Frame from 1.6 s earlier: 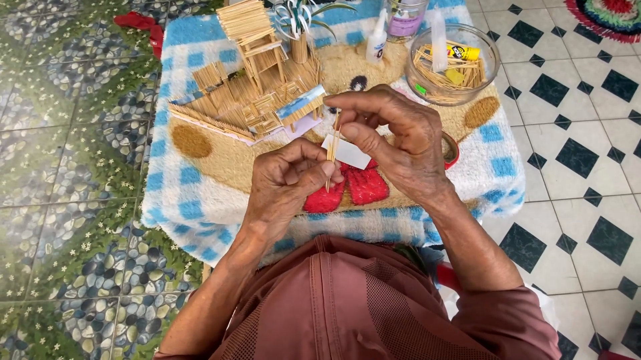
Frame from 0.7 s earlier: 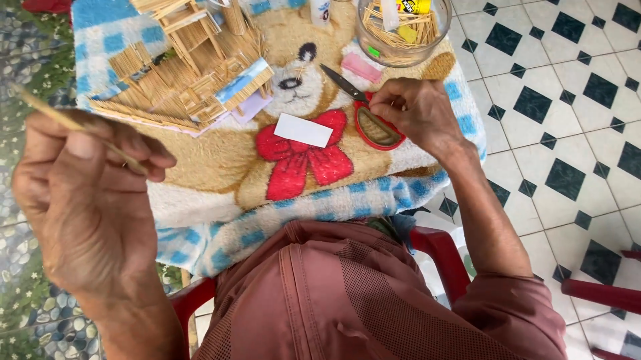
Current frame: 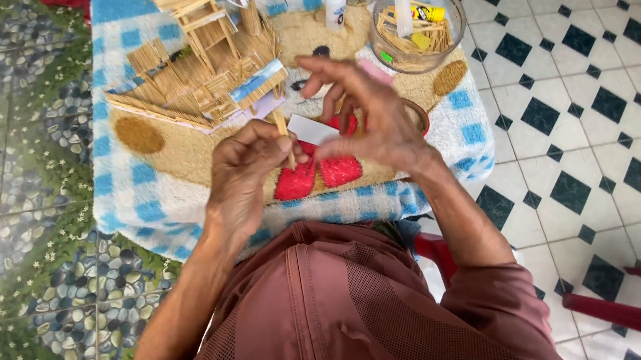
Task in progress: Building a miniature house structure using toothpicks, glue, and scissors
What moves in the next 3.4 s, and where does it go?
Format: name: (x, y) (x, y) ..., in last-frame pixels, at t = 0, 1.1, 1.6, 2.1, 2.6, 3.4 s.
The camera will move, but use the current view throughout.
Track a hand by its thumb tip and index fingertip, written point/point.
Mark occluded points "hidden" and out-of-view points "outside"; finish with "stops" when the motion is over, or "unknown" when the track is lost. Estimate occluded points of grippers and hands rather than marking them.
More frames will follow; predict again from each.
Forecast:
translucent plastic glue bottle: (404, 16) (404, 16) (404, 16) outside outside outside
left hand: (292, 148)/(287, 144) (291, 145)/(292, 144) (285, 148)/(278, 143) (283, 149)/(276, 143) stops
right hand: (312, 151)/(307, 71) (287, 185)/(275, 110) outside outside outside (359, 12)/outside

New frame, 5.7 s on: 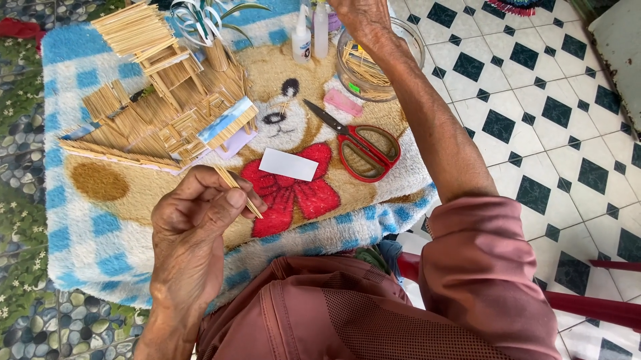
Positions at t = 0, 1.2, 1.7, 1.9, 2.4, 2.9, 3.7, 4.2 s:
small flat strip of toothpicks: (239, 191) (241, 189) (244, 189) (243, 190) (241, 192) (241, 192) (306, 206) (300, 198)
translucent plastic glue bottle: (320, 32) (320, 32) (320, 32) (320, 32) (327, 42) (325, 55) (291, 187) (295, 175)
yellow bottle cap: hidden hidden hidden hidden (324, 7) (325, 14) (310, 121) (338, 71)
left hand: (242, 198)/(234, 194) (244, 196)/(236, 189) (246, 195)/(239, 191) (246, 195)/(238, 192) (243, 198)/(235, 193) (246, 199)/(238, 192) (308, 211)/(303, 209) (302, 207)/(298, 206)

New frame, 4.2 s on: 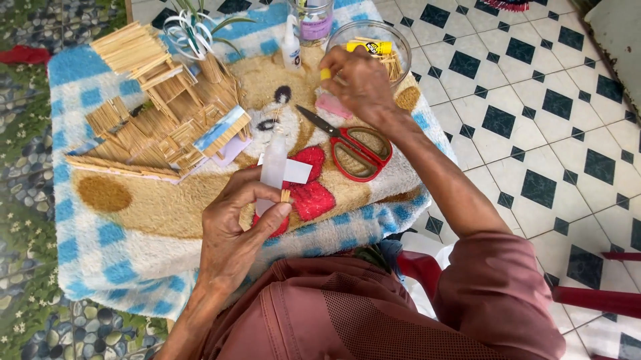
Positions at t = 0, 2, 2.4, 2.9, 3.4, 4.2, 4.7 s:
small flat strip of toothpicks: (285, 197) (253, 190) (255, 195) (256, 194) (259, 192) (264, 187) (256, 189)
yellow bottle cap: (325, 74) (305, 85) stops
left hand: (287, 205)/(283, 205) (260, 200)/(256, 200) (260, 205)/(247, 199) (263, 203)/(250, 197) (265, 200)/(254, 195) (269, 194)/(265, 188) (257, 192)/(252, 184)

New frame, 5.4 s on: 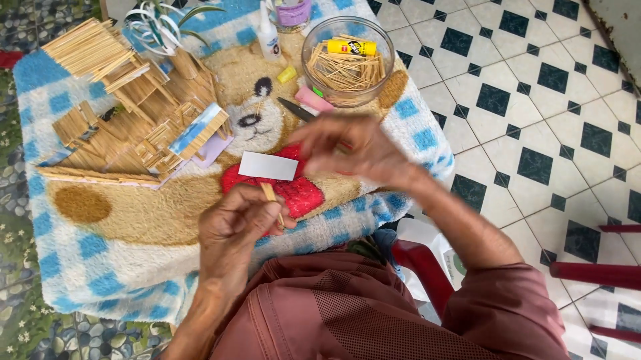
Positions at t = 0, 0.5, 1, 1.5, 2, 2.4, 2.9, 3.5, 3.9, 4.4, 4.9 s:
small flat strip of toothpicks: (272, 202) (335, 121) hidden hidden hidden hidden hidden hidden hidden hidden hidden
yellow glue stick: (352, 47) (352, 47) (352, 47) (344, 41) (328, 55) (337, 53) stops
bunch of loose toothpicks: hidden hidden hidden hidden hidden hidden hidden hidden hidden (346, 39) (348, 22)
left hand: (278, 211)/(275, 205) (293, 205)/(291, 192) (274, 227)/(274, 219) (269, 227)/(274, 221) (268, 228)/(277, 221) (267, 227)/(279, 221) (268, 228)/(279, 221) (268, 228)/(278, 222) (280, 220)/(286, 215) (341, 76)/(343, 63) (341, 16)/(345, 14)
right hand: (304, 159)/(294, 140) (342, 109)/(336, 116) (357, 50)/(359, 43) (358, 44)/(356, 29) (343, 36)/(337, 31) (381, 43)/(377, 47) (379, 54)/(374, 53) (364, 67)/(366, 61) (371, 58)/(366, 58) (356, 44)/(356, 43) (357, 43)/(361, 12)

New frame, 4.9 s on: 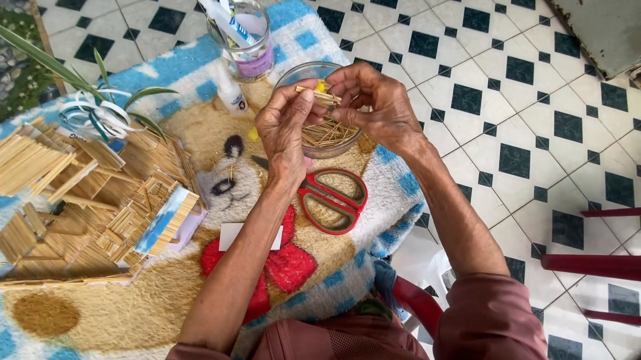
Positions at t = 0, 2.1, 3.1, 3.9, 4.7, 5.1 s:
yellow glue stick: (320, 87) (292, 66) (280, 77) stops
bunch of loose toothpicks: (319, 95) (272, 101) (278, 98) (294, 104) (302, 101) (279, 94)
left hand: (310, 91)/(314, 84) (267, 96)/(270, 88) (273, 94)/(281, 88) (289, 96)/(296, 90) (298, 104)/(301, 107) (278, 93)/(289, 89)
right hand: (331, 115)/(331, 85) (298, 45)/(300, 39) (351, 118)/(334, 93) (335, 97)/(335, 94) (327, 62)/(336, 62) (343, 102)/(341, 103)

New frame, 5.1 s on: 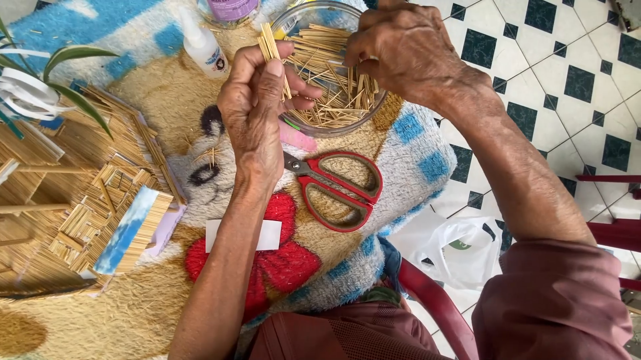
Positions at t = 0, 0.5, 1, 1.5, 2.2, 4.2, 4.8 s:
bunch of loose toothpicks: (274, 60) (278, 62) (279, 63) (277, 62) (276, 65) (295, 67) (280, 68)
left hand: (274, 61)/(288, 52) (278, 65)/(291, 55) (279, 64)/(295, 57) (277, 63)/(292, 57) (276, 65)/(291, 58) (298, 72)/(308, 66) (284, 67)/(294, 61)
right hand: (358, 64)/(354, 66) (365, 76)/(367, 77) (357, 80)/(360, 84) (376, 55)/(366, 51) (379, 49)/(361, 52) (307, 44)/(305, 45) (364, 80)/(377, 59)

